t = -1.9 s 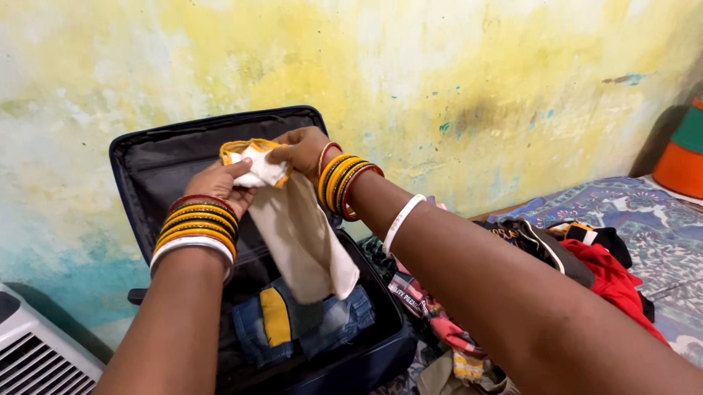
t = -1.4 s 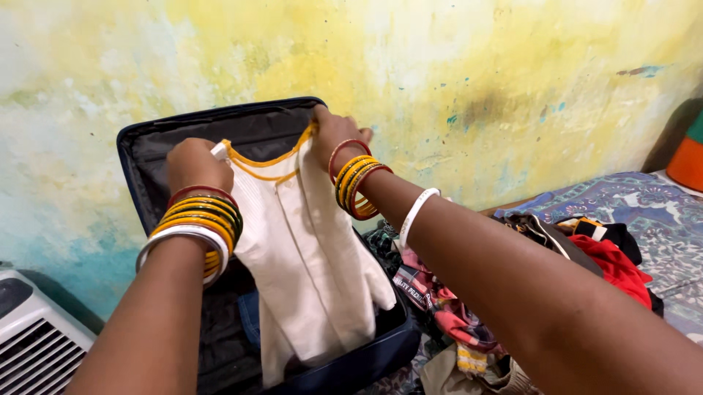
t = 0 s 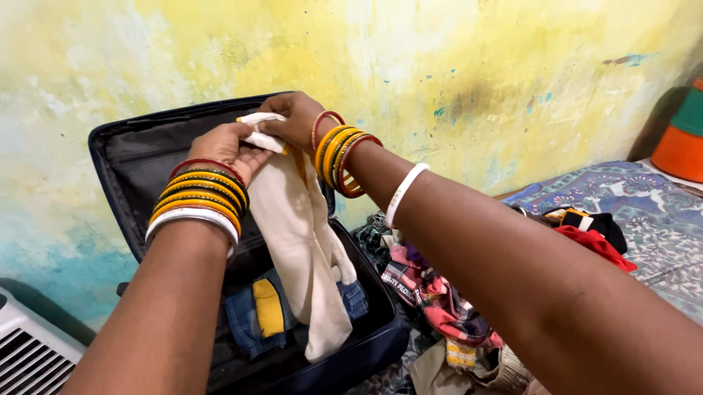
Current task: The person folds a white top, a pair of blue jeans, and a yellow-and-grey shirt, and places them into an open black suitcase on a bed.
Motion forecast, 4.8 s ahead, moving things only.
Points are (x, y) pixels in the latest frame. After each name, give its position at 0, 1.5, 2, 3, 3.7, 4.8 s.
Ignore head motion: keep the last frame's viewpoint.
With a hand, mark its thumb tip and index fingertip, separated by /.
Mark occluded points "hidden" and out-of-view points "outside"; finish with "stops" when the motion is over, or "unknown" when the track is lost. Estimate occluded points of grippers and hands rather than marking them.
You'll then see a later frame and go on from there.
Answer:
white top with yellow trim: (299, 236) (294, 248) (300, 236) (295, 260) (293, 230) (296, 254)
left hand: (247, 126)/(252, 122) (265, 186)/(264, 189) (260, 174)/(256, 181) (281, 212)/(243, 170) (268, 197)/(226, 150) (316, 186)/(293, 163)
right hand: (263, 127)/(260, 120) (293, 198)/(301, 200) (298, 184)/(291, 165) (309, 196)/(309, 174) (309, 213)/(322, 213) (282, 219)/(280, 206)

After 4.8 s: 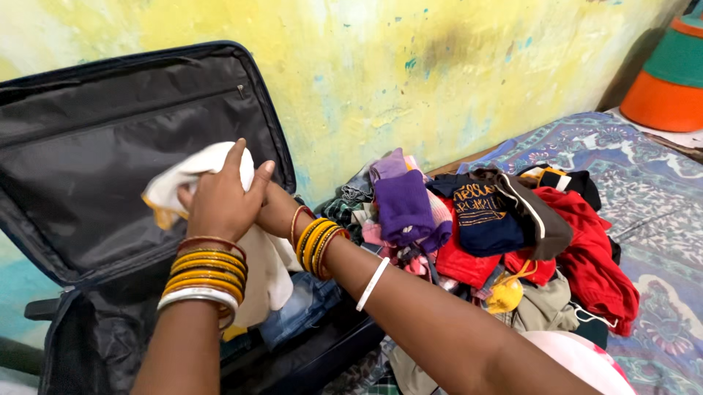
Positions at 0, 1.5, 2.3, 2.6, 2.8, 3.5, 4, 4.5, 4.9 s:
white top with yellow trim: (255, 247) (251, 256) (250, 254) (261, 261) (268, 267) (252, 247) (260, 239) (263, 224) (228, 221)
left hand: (269, 169)/(239, 141) (222, 205)/(222, 201) (199, 197)/(165, 193) (188, 202)/(182, 193) (217, 203)/(207, 192) (198, 189)/(198, 184) (194, 204)/(171, 211) (228, 197)/(247, 201) (197, 206)/(202, 207)
right hand: (235, 207)/(232, 191) (270, 196)/(276, 189) (256, 193)/(260, 172) (270, 181)/(266, 171) (276, 174)/(266, 171) (259, 174)/(271, 145) (264, 189)/(277, 182) (248, 179)/(257, 183) (275, 167)/(283, 161)

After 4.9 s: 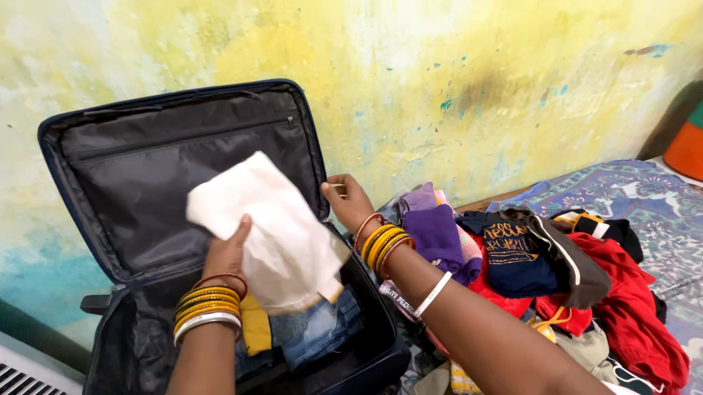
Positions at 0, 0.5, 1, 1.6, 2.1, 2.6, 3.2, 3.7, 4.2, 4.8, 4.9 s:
white top with yellow trim: (275, 233) (266, 238) (249, 263) (213, 296) (200, 325) (202, 326) (197, 327) (197, 341) stops
left hand: (249, 217)/(251, 218) (247, 213)/(252, 213) (234, 243)/(244, 245) (204, 288)/(211, 299) (195, 323)/(194, 331) (221, 362)/(205, 328) outside/(194, 343) (217, 333)/(185, 304) (248, 272)/(224, 241) (347, 247)/(330, 210) (355, 247)/(338, 211)
right hand: (321, 187)/(326, 182) (273, 247)/(273, 238) (261, 274)/(264, 256) (233, 316)/(237, 290) (215, 349)/(224, 326) (219, 362)/(234, 326) (224, 388)/(209, 333) (228, 356)/(218, 312) (271, 298)/(264, 250) (349, 274)/(349, 229) (359, 271)/(358, 228)

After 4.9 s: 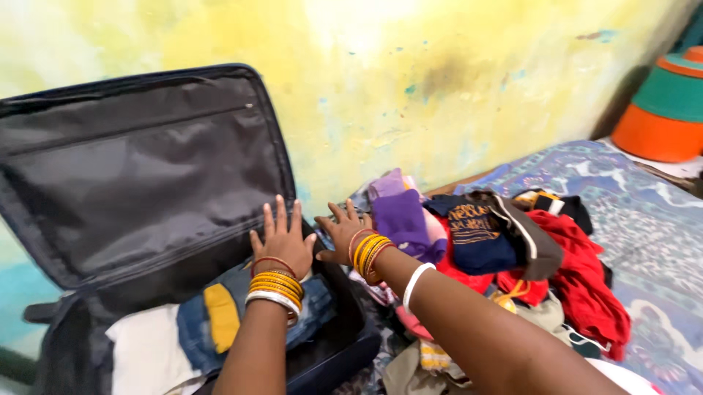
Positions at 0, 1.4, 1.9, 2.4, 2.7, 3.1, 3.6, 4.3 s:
purple sweater with pink striped sleeves: (405, 223) (387, 202) (319, 226) (262, 220) (254, 219) (261, 242) (246, 252) (247, 244)
left hand: (313, 236)/(295, 201) (367, 238)/(353, 219) (293, 188)/(280, 199) (212, 153)/(203, 166) (218, 212)/(180, 167) (230, 175)/(213, 157) (228, 186)/(217, 165) (226, 210)/(205, 203)
right hand: (319, 260)/(317, 217) (371, 216)/(371, 208) (305, 204)/(314, 174) (260, 199)/(266, 170) (281, 161)/(278, 149) (270, 202)/(269, 188) (246, 209)/(245, 161) (265, 179)/(265, 158)

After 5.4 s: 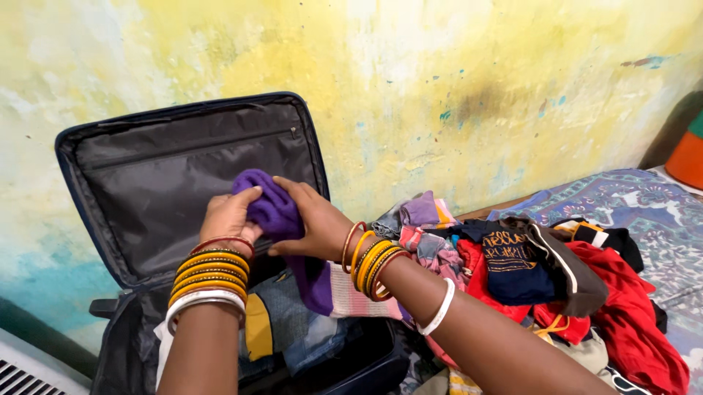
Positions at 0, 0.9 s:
purple sweater with pink striped sleeves: (288, 236) (276, 194)
left hand: (256, 184)/(256, 185) (241, 157)/(224, 144)
right hand: (275, 250)/(277, 177) (310, 207)/(330, 177)

